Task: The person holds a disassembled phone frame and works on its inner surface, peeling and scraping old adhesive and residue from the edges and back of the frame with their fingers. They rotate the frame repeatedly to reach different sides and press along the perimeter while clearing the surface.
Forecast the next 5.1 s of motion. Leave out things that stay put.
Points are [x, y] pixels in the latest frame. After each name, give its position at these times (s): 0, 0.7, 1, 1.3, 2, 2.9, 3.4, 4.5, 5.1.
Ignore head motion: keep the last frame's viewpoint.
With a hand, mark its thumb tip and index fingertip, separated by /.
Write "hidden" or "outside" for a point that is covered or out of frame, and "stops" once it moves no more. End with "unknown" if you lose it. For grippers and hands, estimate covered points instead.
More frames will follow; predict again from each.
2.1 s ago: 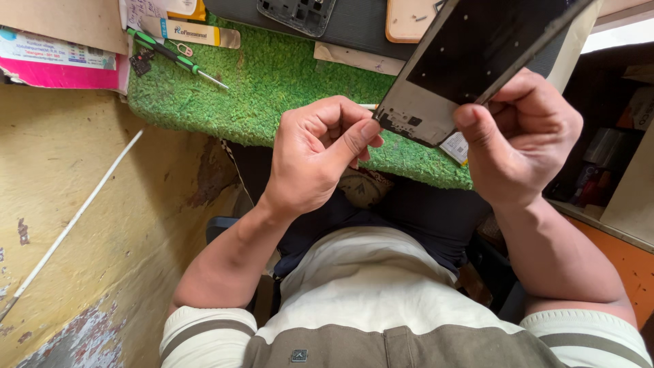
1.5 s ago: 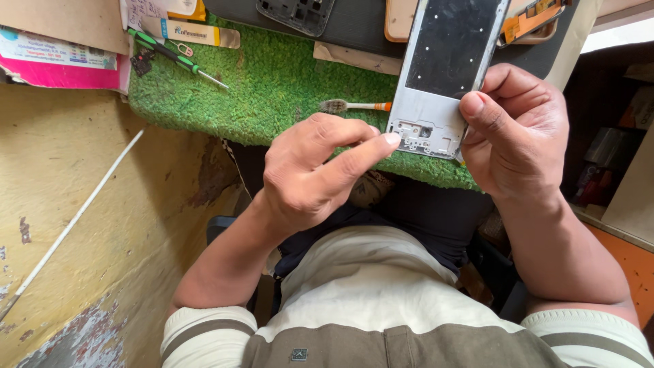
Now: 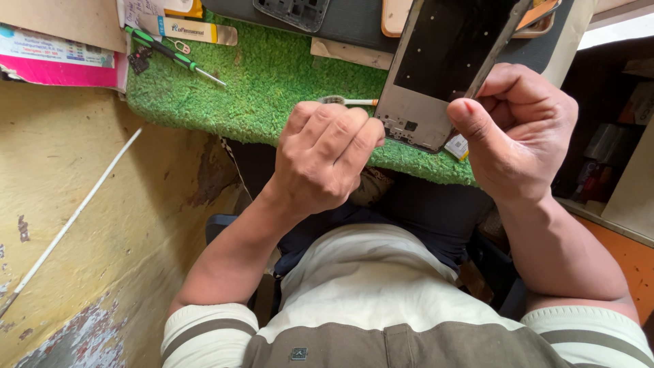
disassembled silver and black phone frame: [445, 57] [441, 56] [445, 54] [428, 59] [340, 112] [389, 153] [391, 153] [395, 155] [397, 163]
left hand: [371, 135]/[378, 123] [354, 124]/[345, 130] [377, 136]/[361, 130] [363, 121]/[352, 133] [288, 94]/[343, 56] [362, 121]/[401, 113] [366, 125]/[407, 114] [376, 131]/[413, 109] [380, 136]/[416, 118]
right hand: [456, 104]/[469, 97] [469, 101]/[475, 98] [469, 107]/[478, 99] [452, 105]/[458, 105] [384, 150]/[387, 145] [373, 235]/[352, 222] [374, 226]/[352, 211] [368, 212]/[362, 203] [371, 221]/[361, 216]

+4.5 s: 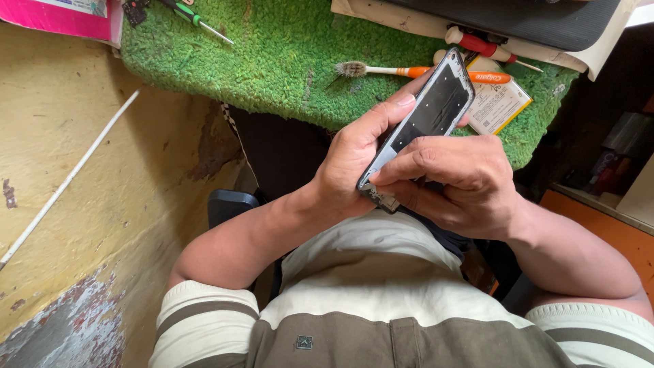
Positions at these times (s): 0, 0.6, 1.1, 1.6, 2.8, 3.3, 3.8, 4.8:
disassembled silver and black phone frame: [422, 127] [423, 136] [426, 134] [423, 137] [346, 94] [358, 95] [364, 88] [370, 67]
small thin metal pry pick: [372, 187] hidden hidden hidden [380, 206] [378, 205] [378, 192] [421, 96]
left hand: [404, 98]/[446, 75] [407, 104]/[448, 86] [408, 106]/[448, 84] [406, 105]/[446, 84] [291, 85]/[305, 15] [307, 89]/[319, 22] [317, 73]/[337, 20] [323, 59]/outside
right hand: [390, 188]/[384, 178] [391, 199]/[382, 193] [389, 188]/[384, 185] [399, 202]/[396, 199] [403, 214]/[388, 205] [404, 229]/[390, 208] [399, 202]/[389, 191] [457, 103]/[432, 99]

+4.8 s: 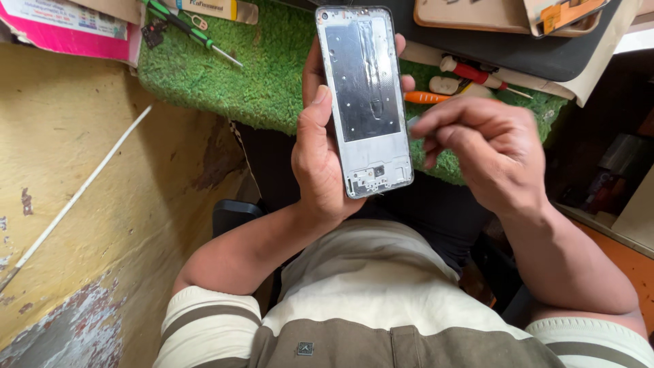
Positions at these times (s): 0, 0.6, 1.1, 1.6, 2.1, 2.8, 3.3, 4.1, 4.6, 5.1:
disassembled silver and black phone frame: [366, 99] [436, 49] [440, 55] [428, 60] [443, 57] [460, 48] [454, 55] [474, 43] [475, 49] [455, 59]
left hand: [323, 92]/[341, 35] [420, 137]/[416, 116] [396, 135]/[414, 119] [426, 145]/[423, 119] [405, 141]/[415, 123] [420, 141]/[439, 123] [401, 141]/[413, 132] [398, 124]/[389, 124] [406, 132]/[398, 132] [425, 159]/[387, 118]
right hand: [447, 131]/[424, 126] [445, 111]/[448, 119] [449, 108]/[453, 115] [437, 117]/[448, 126] [455, 112]/[461, 114] [472, 99]/[472, 113] [454, 113]/[462, 125] [488, 96]/[483, 111] [480, 110]/[476, 117] [470, 115]/[452, 113]

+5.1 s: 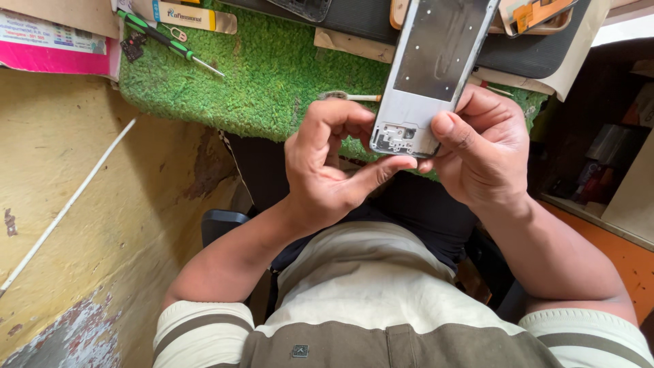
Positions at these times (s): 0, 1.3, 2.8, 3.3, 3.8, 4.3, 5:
disassembled silver and black phone frame: [429, 63] [430, 116] [433, 109] stops
left hand: [406, 162]/[366, 124] [375, 156]/[373, 118] [373, 153]/[372, 118] [372, 150]/[371, 115] [375, 151]/[372, 119] [379, 153]/[375, 122] [380, 155]/[378, 124]
right hand: [448, 118]/[431, 116] [407, 129]/[408, 119] [394, 124]/[398, 116] [387, 122]/[395, 109] [391, 128]/[400, 121] [389, 132]/[404, 126] [387, 131]/[407, 129]

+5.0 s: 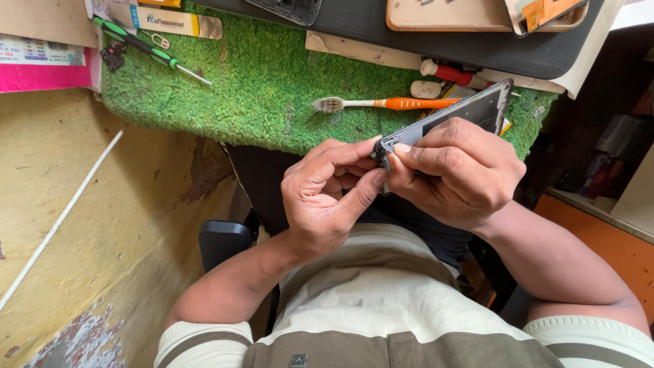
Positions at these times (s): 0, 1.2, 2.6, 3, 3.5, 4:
right hand: [387, 151]/[409, 150] [390, 152]/[408, 151] [397, 149]/[401, 142] [398, 143]/[406, 141] [398, 144]/[409, 141] [396, 154]/[410, 148]

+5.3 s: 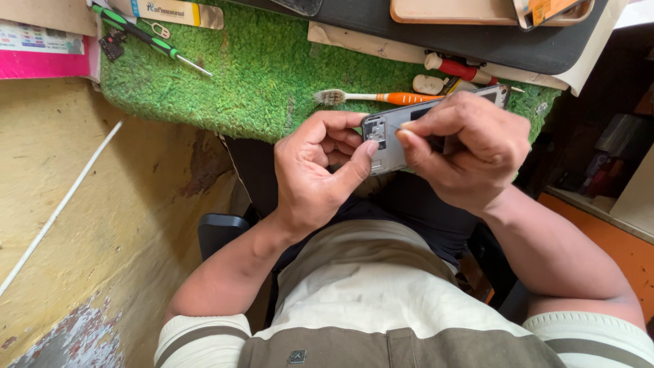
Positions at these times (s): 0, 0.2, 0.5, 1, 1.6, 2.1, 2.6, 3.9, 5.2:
disassembled silver and black phone frame: [429, 129] [428, 129] [428, 129] [424, 133] [425, 132] [419, 134] [431, 144] [434, 130] [440, 124]
small thin metal pry pick: hidden hidden hidden [385, 119] [381, 111] [398, 101] [390, 115] [384, 117] [382, 112]
left hand: [374, 147]/[366, 121] [361, 124]/[358, 127] [354, 119]/[359, 128] [365, 140]/[358, 126] [351, 109]/[341, 109] [360, 172]/[344, 109] [377, 192]/[378, 113] [377, 177]/[380, 99] [377, 170]/[380, 96]
right hand: [401, 129]/[419, 124] [394, 138]/[407, 134] [392, 135]/[404, 128] [394, 122]/[402, 112] [390, 118]/[398, 108] [409, 104]/[413, 102] [410, 117]/[410, 108] [399, 125]/[401, 120] [396, 115]/[396, 109]

